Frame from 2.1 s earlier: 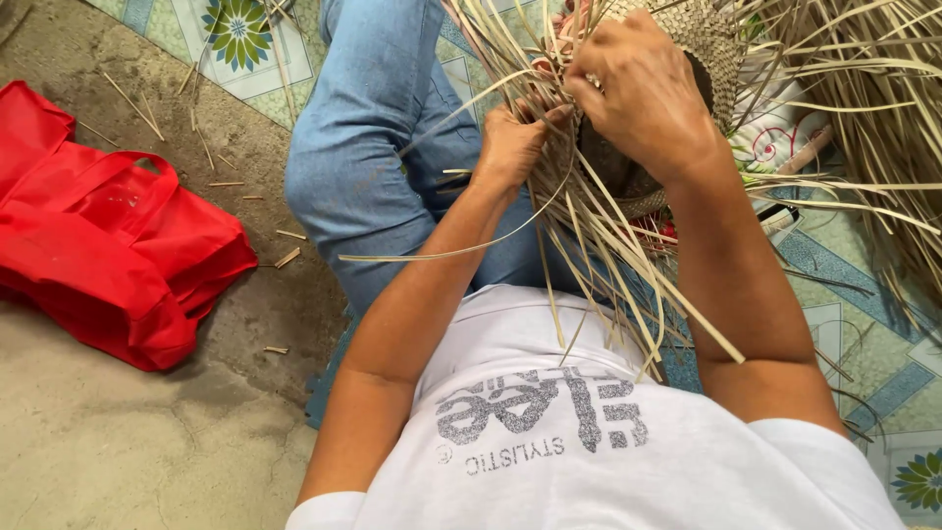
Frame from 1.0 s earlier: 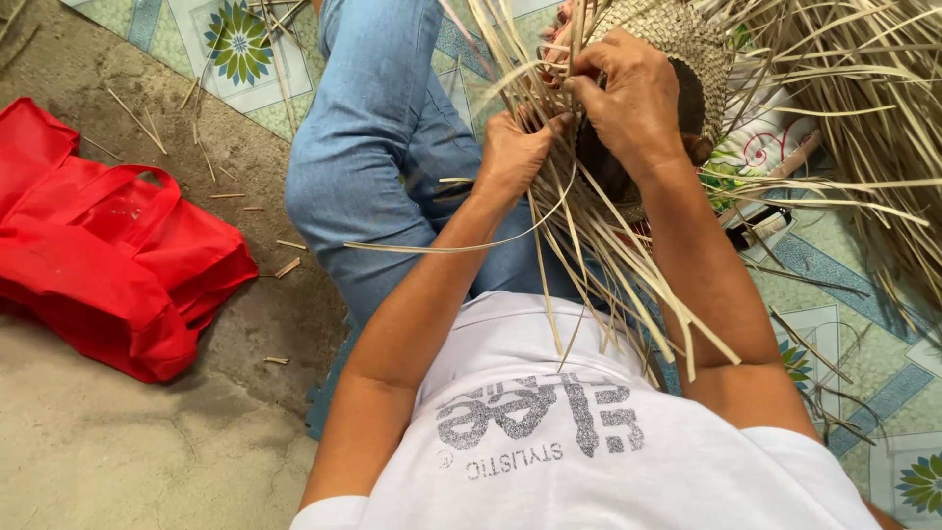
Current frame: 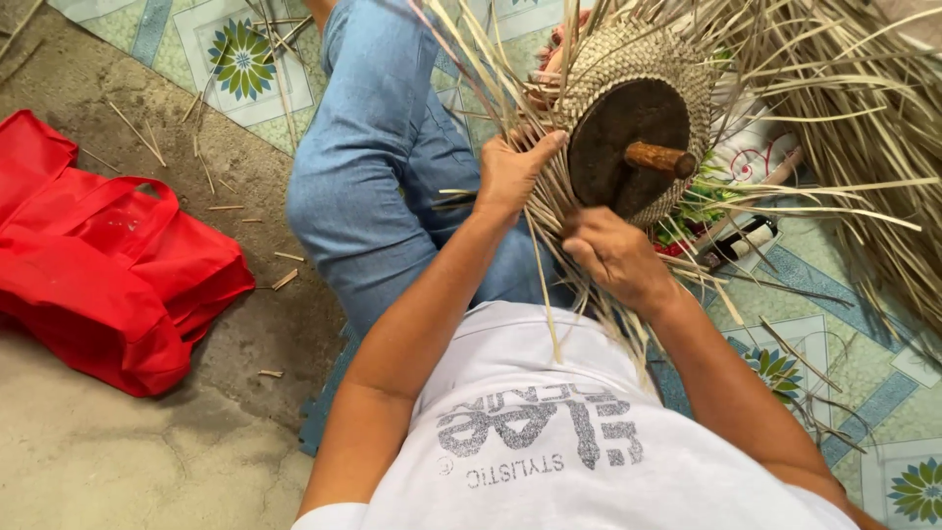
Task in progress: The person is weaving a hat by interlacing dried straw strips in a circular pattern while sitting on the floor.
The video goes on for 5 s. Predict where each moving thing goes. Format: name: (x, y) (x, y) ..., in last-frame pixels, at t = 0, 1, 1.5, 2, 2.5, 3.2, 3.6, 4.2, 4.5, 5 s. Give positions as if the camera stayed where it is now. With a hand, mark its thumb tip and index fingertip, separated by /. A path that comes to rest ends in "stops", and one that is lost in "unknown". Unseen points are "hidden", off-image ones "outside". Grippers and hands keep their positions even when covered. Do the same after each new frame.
left hand: (563, 139)/(552, 139) (568, 151)/(554, 143) (557, 148)/(557, 141) (568, 144)/(548, 136) (516, 184)/(504, 177) (516, 175)/(523, 175) (511, 155)/(522, 151) (522, 160)/(526, 165) (517, 165)/(521, 163) (504, 161)/(509, 161)
right hand: (570, 241)/(566, 250) (673, 141)/(689, 121) (560, 149)/(558, 137) (510, 221)/(495, 223) (470, 262)/(455, 263) (646, 130)/(676, 126) (660, 137)/(682, 144) (640, 151)/(666, 158) (637, 159)/(648, 137) (554, 180)/(541, 145)

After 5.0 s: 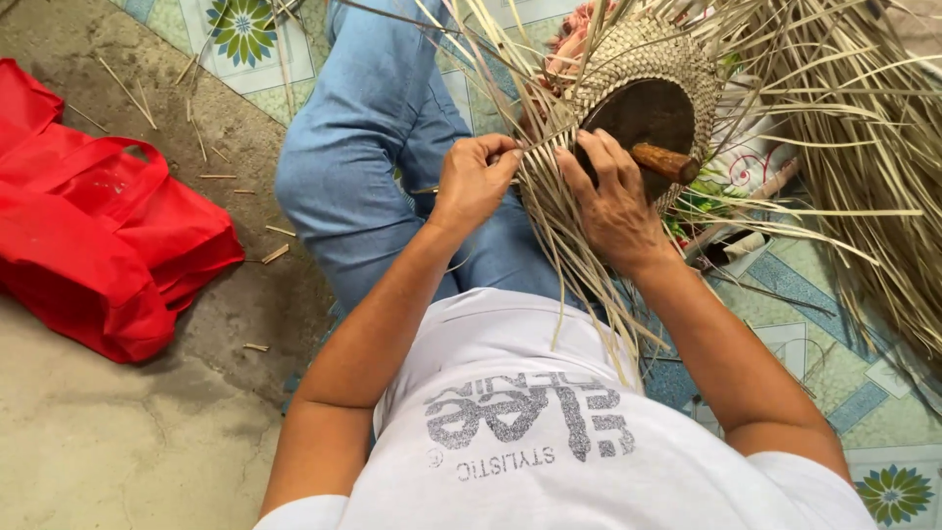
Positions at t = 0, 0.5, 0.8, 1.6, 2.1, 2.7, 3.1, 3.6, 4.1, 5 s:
left hand: (517, 159)/(522, 159) (510, 167)/(515, 160) (517, 164)/(526, 154) (522, 156)/(526, 150) (520, 152)/(521, 139) (536, 148)/(540, 141) (532, 138)/(538, 145) (538, 149)/(543, 131) (548, 142)/(556, 136) (561, 140)/(564, 130)
right hand: (567, 183)/(558, 146) (530, 157)/(518, 136) (530, 151)/(526, 139) (534, 147)/(528, 145) (537, 146)/(531, 145) (523, 110)/(526, 101) (565, 157)/(549, 161) (546, 128)/(549, 115) (559, 124)/(548, 118) (555, 111)/(553, 98)

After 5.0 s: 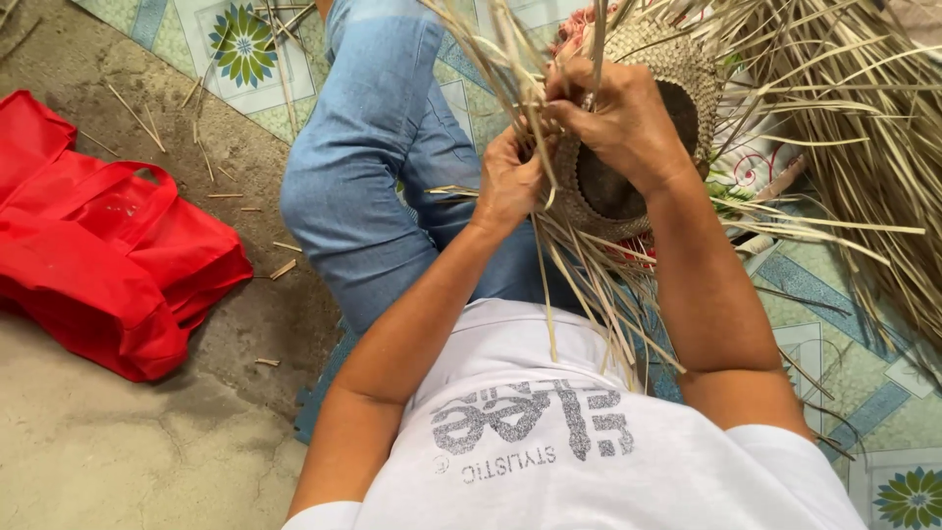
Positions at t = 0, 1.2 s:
right hand: (546, 115)/(543, 103) (583, 129)/(572, 123)

